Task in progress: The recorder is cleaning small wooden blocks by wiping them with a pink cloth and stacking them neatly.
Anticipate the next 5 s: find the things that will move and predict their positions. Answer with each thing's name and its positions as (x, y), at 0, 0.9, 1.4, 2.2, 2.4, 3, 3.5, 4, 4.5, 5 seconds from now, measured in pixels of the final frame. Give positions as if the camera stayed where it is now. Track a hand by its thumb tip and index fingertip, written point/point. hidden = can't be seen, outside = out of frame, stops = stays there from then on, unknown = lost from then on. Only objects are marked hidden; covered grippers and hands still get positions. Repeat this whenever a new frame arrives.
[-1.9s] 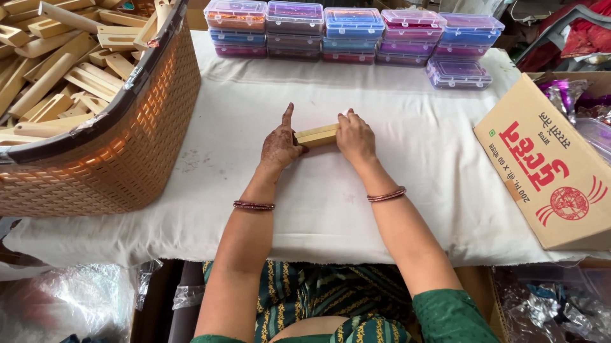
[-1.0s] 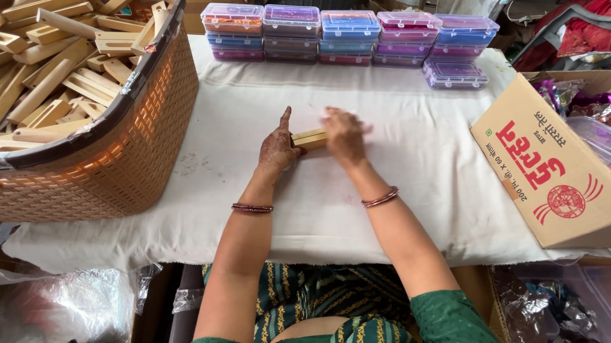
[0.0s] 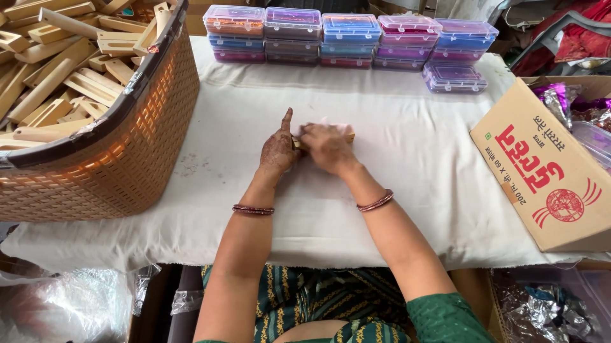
slotted wooden block: (322, 133) (322, 133) (322, 133) (319, 134) (319, 134) (322, 133) (350, 129) (350, 126) (321, 128) (324, 124)
pink cloth: (336, 129) (348, 120) (346, 143) (335, 125) (340, 124) (354, 122) (354, 116) (355, 110) (331, 122) (347, 118)
left hand: (301, 151)/(287, 107) (309, 158)/(288, 102) (304, 153)/(280, 105) (268, 119)/(262, 118) (262, 117)/(263, 118) (269, 121)/(269, 121) (262, 121)/(270, 120) (255, 123)/(270, 119) (255, 123)/(270, 119) (269, 125)/(266, 117)
right hand: (310, 136)/(301, 134) (345, 124)/(346, 117) (303, 141)/(301, 131) (326, 127)/(329, 121) (342, 119)/(339, 113) (349, 122)/(353, 117) (314, 133)/(316, 125) (358, 108)/(353, 104) (333, 119)/(328, 113) (354, 120)/(350, 114)

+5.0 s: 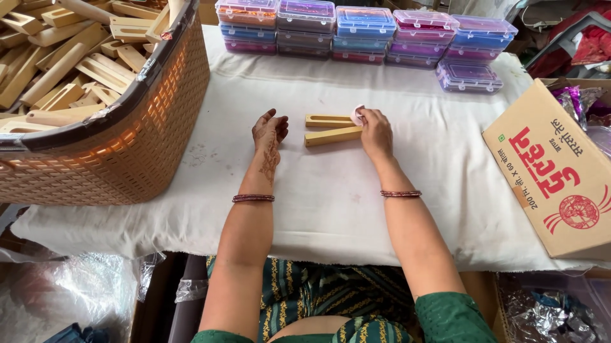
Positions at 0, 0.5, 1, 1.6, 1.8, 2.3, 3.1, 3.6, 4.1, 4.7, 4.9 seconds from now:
slotted wooden block: (333, 121) (334, 121) (325, 123) (316, 126) (318, 125) (317, 125) (318, 126) (325, 129) (325, 130) (324, 132) (330, 131)
pink cloth: (357, 115) (322, 123) (343, 118) (318, 134) (335, 123) (355, 117) (355, 122) (355, 124) (351, 135) (348, 120) (309, 137)
left hand: (277, 120)/(275, 111) (264, 122)/(267, 110) (264, 123)/(268, 110) (279, 125)/(269, 110) (275, 125)/(269, 108) (272, 126)/(269, 107) (272, 126)/(270, 105) (279, 129)/(278, 109) stops
right hand: (364, 118)/(360, 111) (329, 132)/(321, 124) (343, 124)/(340, 109) (318, 141)/(315, 128) (332, 122)/(334, 118) (316, 133)/(322, 117) (314, 135)/(326, 120) (343, 118)/(351, 121) (300, 141)/(300, 118) (326, 115)/(326, 111) (309, 139)/(302, 120)

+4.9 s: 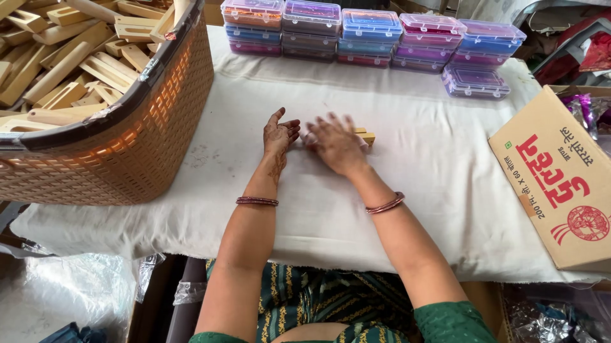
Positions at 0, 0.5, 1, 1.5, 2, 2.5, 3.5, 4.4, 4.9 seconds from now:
slotted wooden block: (344, 140) (347, 137) (332, 140) (333, 141) (326, 139) (328, 137) (340, 140) (334, 140) (341, 137)
pink cloth: (313, 139) (353, 119) (343, 113) (364, 129) (354, 136) (342, 124) (334, 123) (345, 124) (351, 136)
left hand: (283, 131)/(281, 109) (287, 133)/(283, 108) (322, 153)/(309, 104) (317, 137)/(320, 127) (299, 129)/(302, 123) (318, 150)/(313, 124) (310, 155)/(302, 105) (319, 155)/(302, 103) (314, 153)/(306, 104)
right hand: (313, 141)/(307, 122) (357, 122)/(363, 123) (353, 115)/(348, 101) (350, 128)/(365, 124) (343, 147)/(347, 131) (337, 130)/(337, 124) (316, 138)/(313, 128) (337, 128)/(339, 123) (322, 137)/(315, 126)

